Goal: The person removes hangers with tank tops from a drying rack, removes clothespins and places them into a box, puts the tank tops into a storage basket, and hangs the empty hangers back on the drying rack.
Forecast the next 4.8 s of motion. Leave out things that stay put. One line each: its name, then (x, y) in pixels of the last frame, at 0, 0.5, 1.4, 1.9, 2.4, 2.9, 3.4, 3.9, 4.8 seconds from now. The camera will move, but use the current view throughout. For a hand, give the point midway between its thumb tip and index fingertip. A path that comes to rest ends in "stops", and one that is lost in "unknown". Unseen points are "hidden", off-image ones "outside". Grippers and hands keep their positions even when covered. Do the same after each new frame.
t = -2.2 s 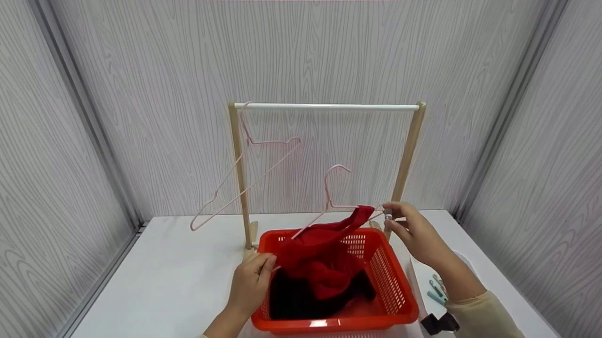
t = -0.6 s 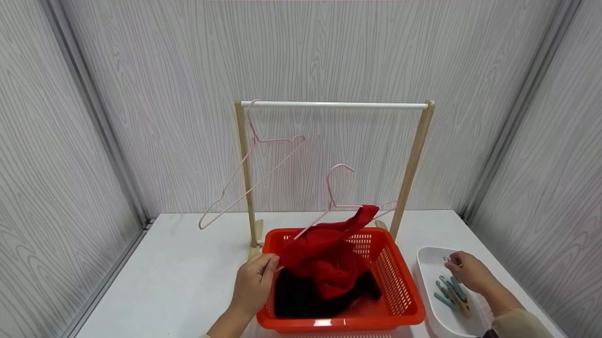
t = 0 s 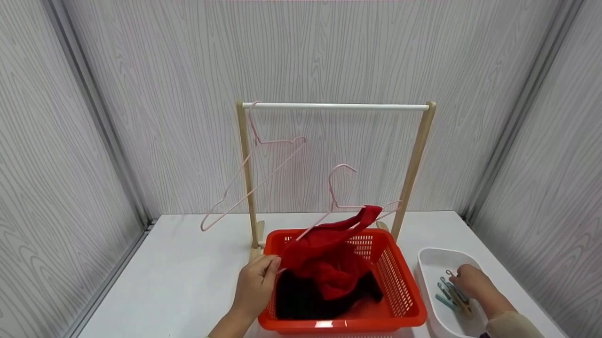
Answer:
gray clothespin: (453, 280) (454, 290) (463, 295) stops
left hand: (278, 256) (278, 257) (275, 252) (275, 253) (276, 255) (276, 255) (276, 257) (271, 260) (261, 259)
right hand: (450, 274) (452, 268) (444, 248) (427, 225) (404, 208) (374, 206) (368, 209) (377, 205) (400, 195)

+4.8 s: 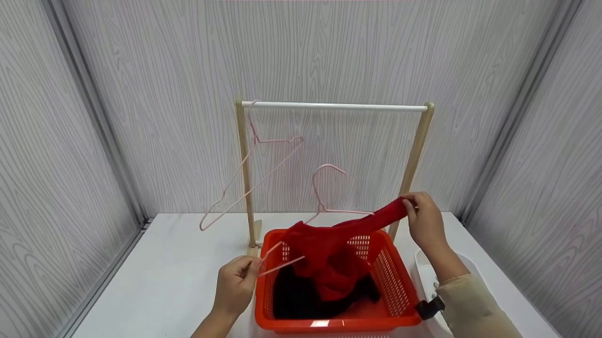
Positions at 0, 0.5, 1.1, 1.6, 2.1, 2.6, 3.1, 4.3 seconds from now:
pink wire hanger: (321, 215) (311, 205) (314, 207) (319, 210) (319, 211) (319, 212) (320, 214) (325, 218)
red tank top: (329, 251) (329, 244) (328, 256) (327, 262) stops
right hand: (398, 195) (399, 204) (383, 221) (369, 236) (357, 253) (354, 266) (357, 262) (371, 214)

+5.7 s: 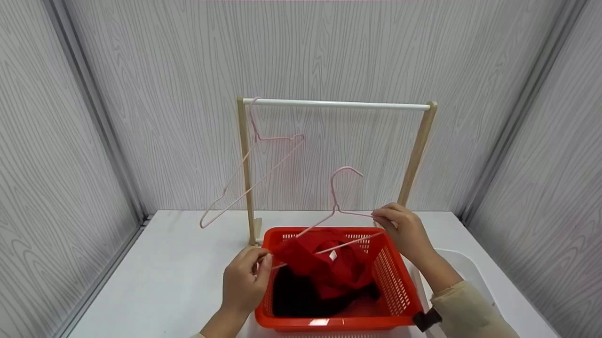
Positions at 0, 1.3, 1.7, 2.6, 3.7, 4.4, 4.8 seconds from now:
pink wire hanger: (337, 216) (352, 213) (357, 210) (356, 208) (354, 212) (351, 214) (347, 215)
left hand: (268, 250) (270, 237) (257, 244) (290, 275) (293, 268) (281, 234) (283, 237)
right hand: (370, 213) (384, 212) (390, 210) (388, 211) (387, 213) (384, 215) (379, 216)

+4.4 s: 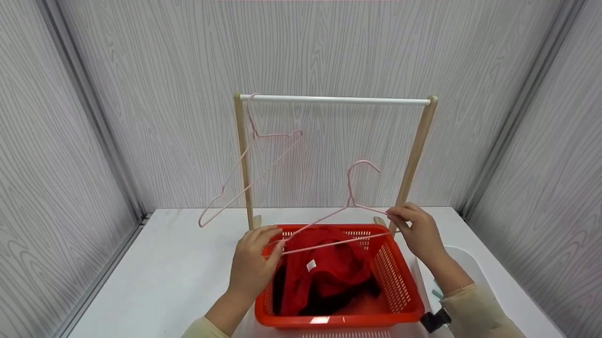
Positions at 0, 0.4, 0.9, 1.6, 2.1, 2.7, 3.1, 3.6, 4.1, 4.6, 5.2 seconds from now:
pink wire hanger: (351, 210) (347, 211) (346, 212) (343, 212) (339, 206) (336, 200) (325, 179) (313, 151) (302, 134) (301, 144) (300, 143)
left hand: (281, 232) (283, 234) (281, 236) (276, 235) (274, 234) (272, 231) (266, 219) (258, 195) (258, 180) (262, 188) (260, 190)
right hand: (384, 212) (379, 213) (379, 214) (387, 225) (388, 238) (388, 246) stops

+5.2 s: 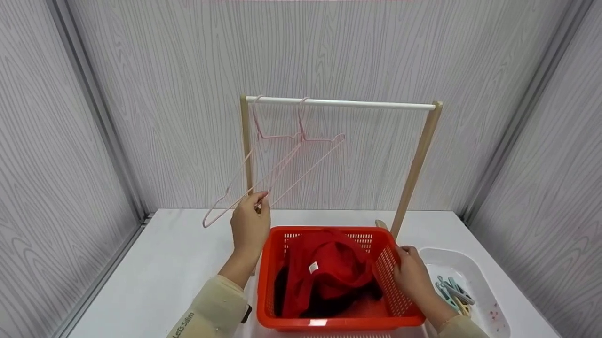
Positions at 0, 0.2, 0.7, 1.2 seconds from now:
left hand: (264, 191) (265, 196) (263, 208) (254, 215)

